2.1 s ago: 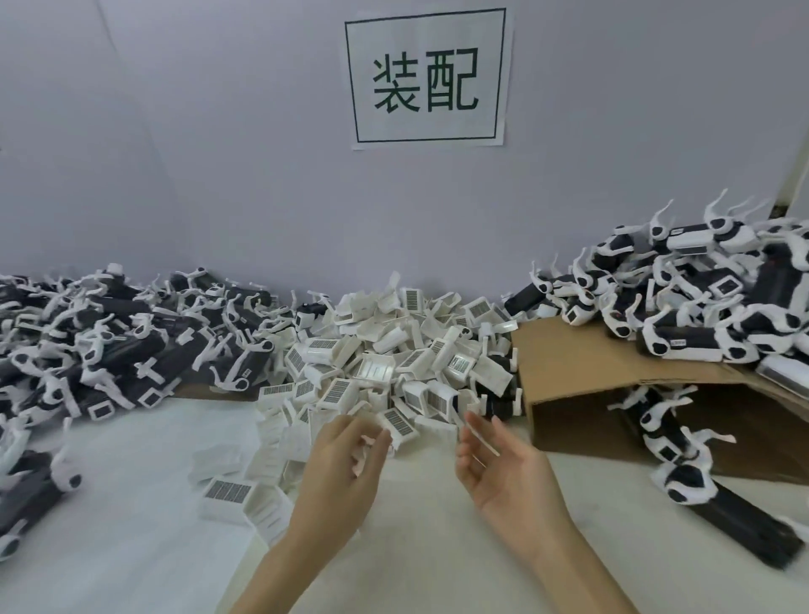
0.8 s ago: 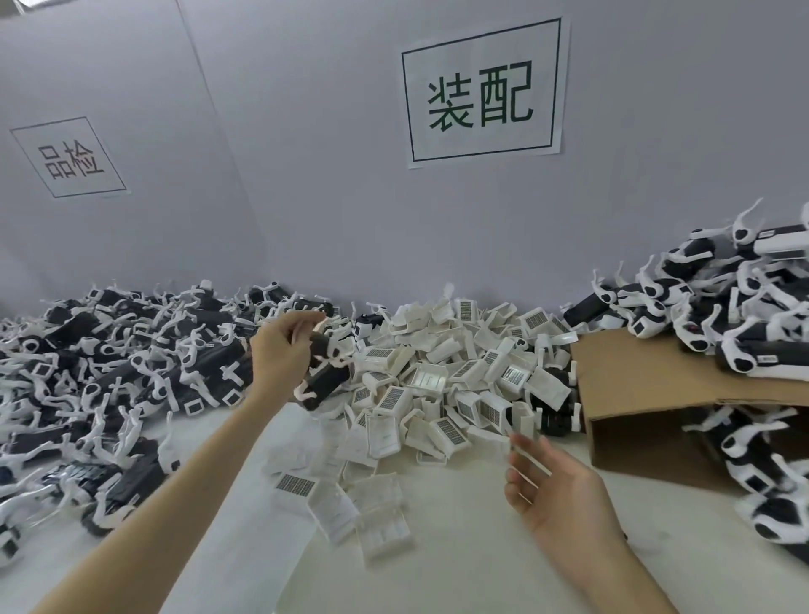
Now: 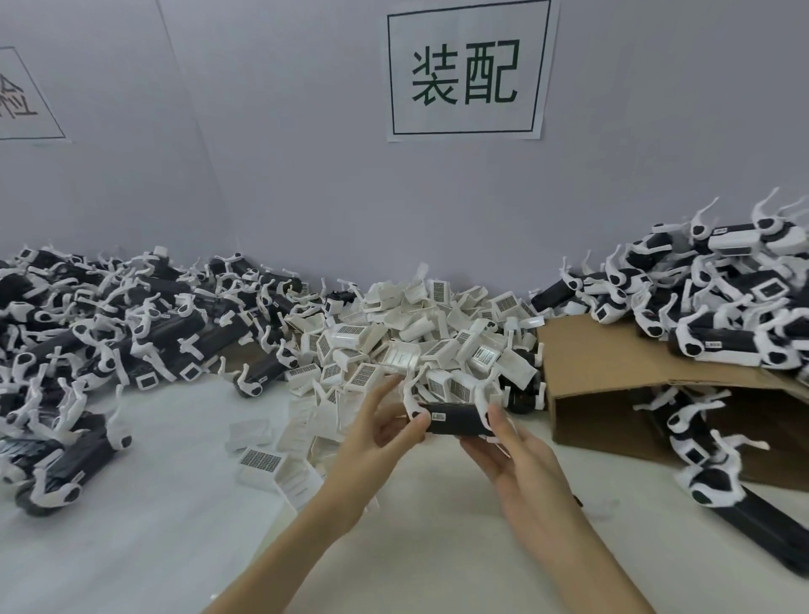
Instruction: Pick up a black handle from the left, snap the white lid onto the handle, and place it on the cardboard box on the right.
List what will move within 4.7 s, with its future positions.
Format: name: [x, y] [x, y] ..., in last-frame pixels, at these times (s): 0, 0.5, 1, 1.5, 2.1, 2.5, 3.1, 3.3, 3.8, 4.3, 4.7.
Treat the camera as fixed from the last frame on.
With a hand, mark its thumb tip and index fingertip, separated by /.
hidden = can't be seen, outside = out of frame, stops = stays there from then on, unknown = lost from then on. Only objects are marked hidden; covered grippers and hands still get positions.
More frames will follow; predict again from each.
black handle with white prongs: [453, 418] [452, 435] [465, 435] [456, 453] [473, 439] [439, 413] [458, 439] [450, 427] [432, 446] [421, 452] [438, 446]
left hand: [425, 415]/[405, 375] [426, 419]/[417, 389] [404, 394]/[440, 405] [426, 411]/[435, 415] [454, 445]/[448, 408] [430, 443]/[434, 425] [415, 403]/[437, 410] [400, 397]/[427, 396] [379, 392]/[410, 394] [400, 407]/[404, 405] [456, 460]/[426, 398]
right hand: [491, 407]/[467, 403] [480, 432]/[469, 438] [488, 477]/[491, 401] [480, 450]/[472, 425] [494, 439]/[505, 403] [490, 444]/[478, 407] [475, 463]/[475, 431] [484, 429]/[473, 417] [447, 494]/[465, 423] [443, 499]/[452, 436] [449, 488]/[456, 429]

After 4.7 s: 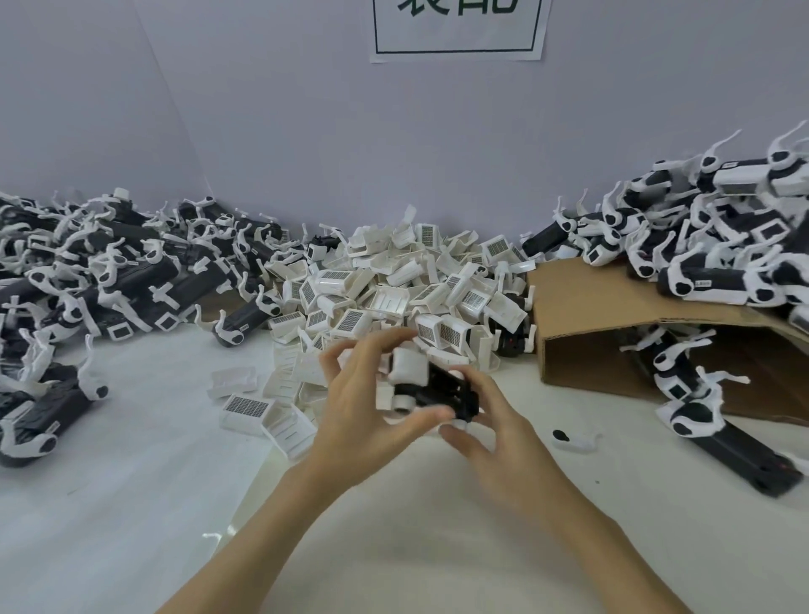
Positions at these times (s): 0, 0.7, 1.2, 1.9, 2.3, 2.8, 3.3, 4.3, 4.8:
black handle with white prongs: [430, 386] [449, 408] [457, 403] [437, 400] [463, 401] [427, 381] [377, 362] [392, 379] [398, 384]
left hand: [449, 399]/[417, 339] [423, 377]/[453, 355] [439, 376]/[442, 360] [416, 354]/[430, 361] [465, 428]/[457, 371] [415, 353]/[402, 348] [353, 331]/[350, 349] [375, 343]/[362, 356] [379, 350]/[368, 360]
right hand: [440, 427]/[447, 370] [445, 433]/[436, 387] [472, 416]/[473, 339] [450, 413]/[469, 339] [503, 368]/[501, 370] [490, 369]/[458, 384] [471, 391]/[453, 367] [443, 394]/[440, 371] [468, 369]/[481, 340]

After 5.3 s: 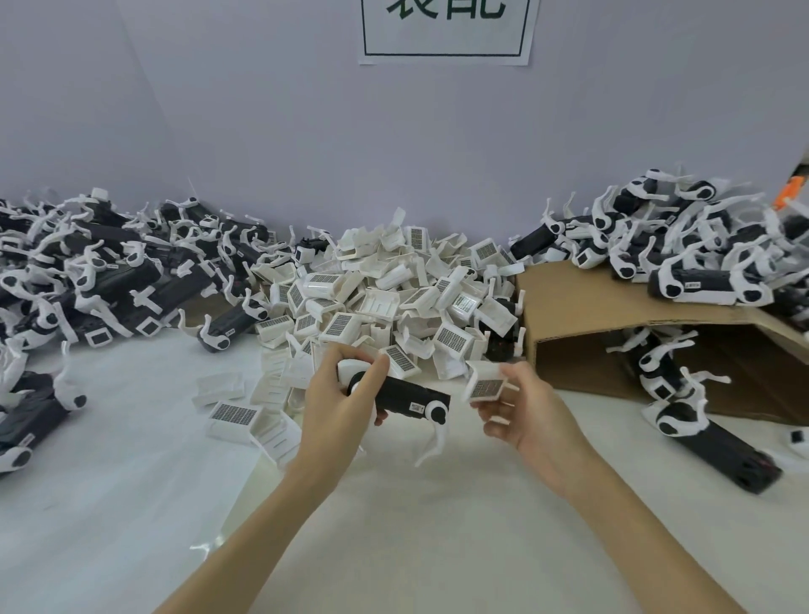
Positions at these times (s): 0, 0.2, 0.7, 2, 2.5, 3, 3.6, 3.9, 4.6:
black handle with white prongs: [399, 395] [410, 402] [415, 410] [447, 409] [448, 409] [438, 400] [444, 397] [440, 402] [445, 416]
white lid with barcode: [487, 384] [494, 400] [481, 392] [448, 417] [449, 414] [435, 409] [442, 405] [444, 410] [449, 400]
left hand: [383, 359]/[373, 371] [399, 366]/[386, 371] [408, 364]/[396, 374] [434, 404]/[424, 348] [437, 412]/[432, 381] [424, 403]/[414, 380] [426, 394]/[425, 374] [433, 403]/[434, 375] [443, 430]/[440, 377]
right hand: [493, 370]/[469, 376] [479, 372]/[458, 371] [474, 371]/[474, 378] [437, 418]/[455, 390] [437, 423]/[461, 382] [445, 421]/[446, 387] [455, 411]/[458, 382] [439, 433]/[448, 381] [468, 391]/[446, 383]

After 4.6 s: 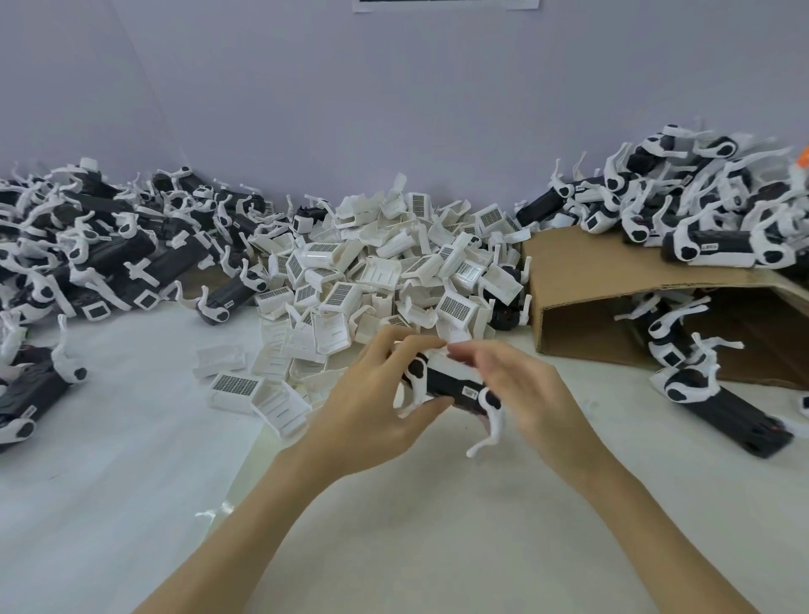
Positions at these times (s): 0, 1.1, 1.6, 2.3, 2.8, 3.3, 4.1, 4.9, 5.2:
black handle with white prongs: [449, 384] [451, 367] [451, 380] [444, 372] [444, 364] hidden hidden hidden hidden
black handle with white prongs: [231, 295] [231, 295] [231, 295] [231, 295] [231, 295] [231, 295] [231, 289] [475, 347] [471, 333]
left hand: [447, 398]/[443, 345] [426, 384]/[438, 316] [436, 391]/[431, 343] [420, 342]/[424, 330] [442, 371]/[417, 313] [407, 348]/[413, 342] [228, 306]/[216, 294] [458, 363]/[460, 320] [445, 331]/[411, 300]
right hand: [473, 358]/[450, 351] [451, 395]/[452, 350] [447, 399]/[438, 370] [438, 403]/[458, 359] [453, 370]/[452, 359] [575, 237]/[579, 231] [471, 330]/[445, 338] [498, 307]/[479, 309] [516, 302]/[476, 314]

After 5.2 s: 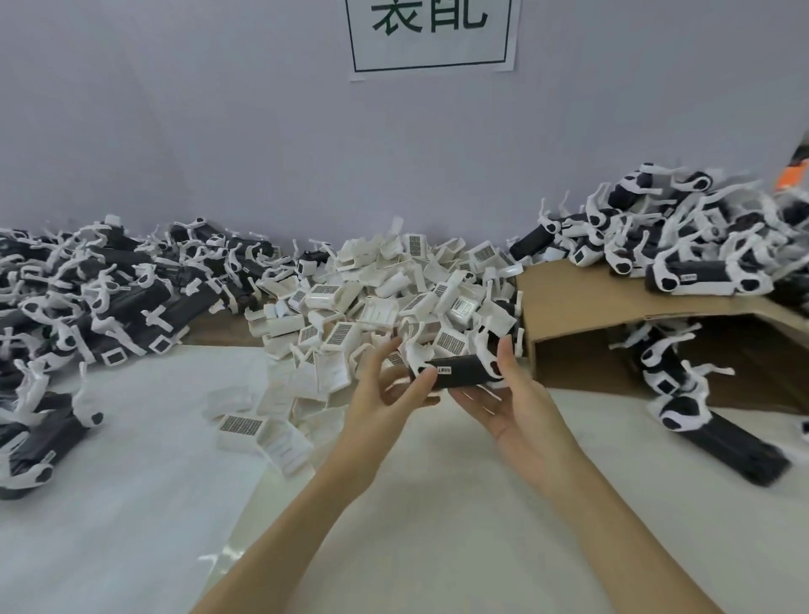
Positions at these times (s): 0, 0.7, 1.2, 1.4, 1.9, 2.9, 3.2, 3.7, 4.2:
black handle with white prongs: [458, 370] [457, 367] [451, 383] [448, 382] [434, 371] [442, 383] [425, 383] [418, 393] [439, 395]
left hand: [436, 368]/[405, 338] [428, 362]/[424, 356] [464, 393]/[451, 349] [423, 360]/[430, 346] [402, 355]/[405, 377] [423, 359]/[407, 342] [407, 356]/[407, 339] [406, 390]/[421, 335] [405, 350]/[429, 341]
right hand: [502, 339]/[468, 350] [488, 342]/[462, 351] [419, 412]/[452, 348] [418, 418]/[447, 348] [436, 399]/[459, 358] [469, 376]/[459, 361] [458, 375]/[447, 361] [433, 413]/[434, 370] [441, 408]/[447, 382]

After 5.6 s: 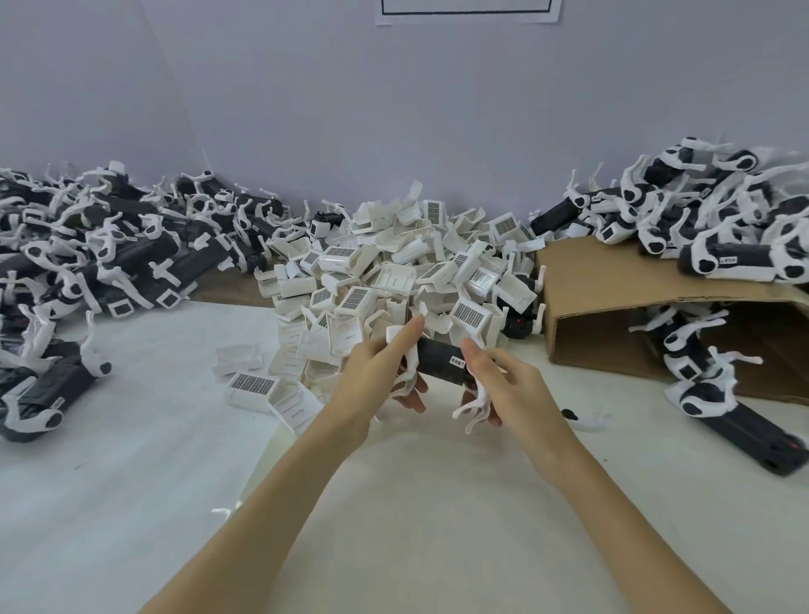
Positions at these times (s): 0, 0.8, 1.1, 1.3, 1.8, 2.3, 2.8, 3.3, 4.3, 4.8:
black handle with white prongs: [441, 362] [394, 367] [405, 370] [407, 372] [416, 378] [419, 378] [418, 377] [425, 385] [455, 362] [453, 363]
white lid with barcode: hidden [465, 341] [479, 358] [483, 356] [482, 371] [467, 330] [430, 357] [434, 379] [455, 364] [459, 366]
left hand: [425, 316]/[431, 360] [347, 292]/[378, 336] [362, 301]/[389, 342] [366, 303]/[390, 343] [376, 310]/[399, 350] [380, 313]/[402, 351] [368, 308]/[403, 343] [438, 337]/[429, 347] [450, 368]/[451, 334] [445, 347]/[444, 325]
right hand: [470, 340]/[462, 374] [473, 371]/[470, 344] [496, 347]/[488, 333] [475, 364]/[496, 351] [478, 362]/[491, 347] [475, 348]/[475, 319] [435, 383]/[428, 339] [437, 384]/[426, 354] [449, 375]/[455, 344] [452, 370]/[457, 346]

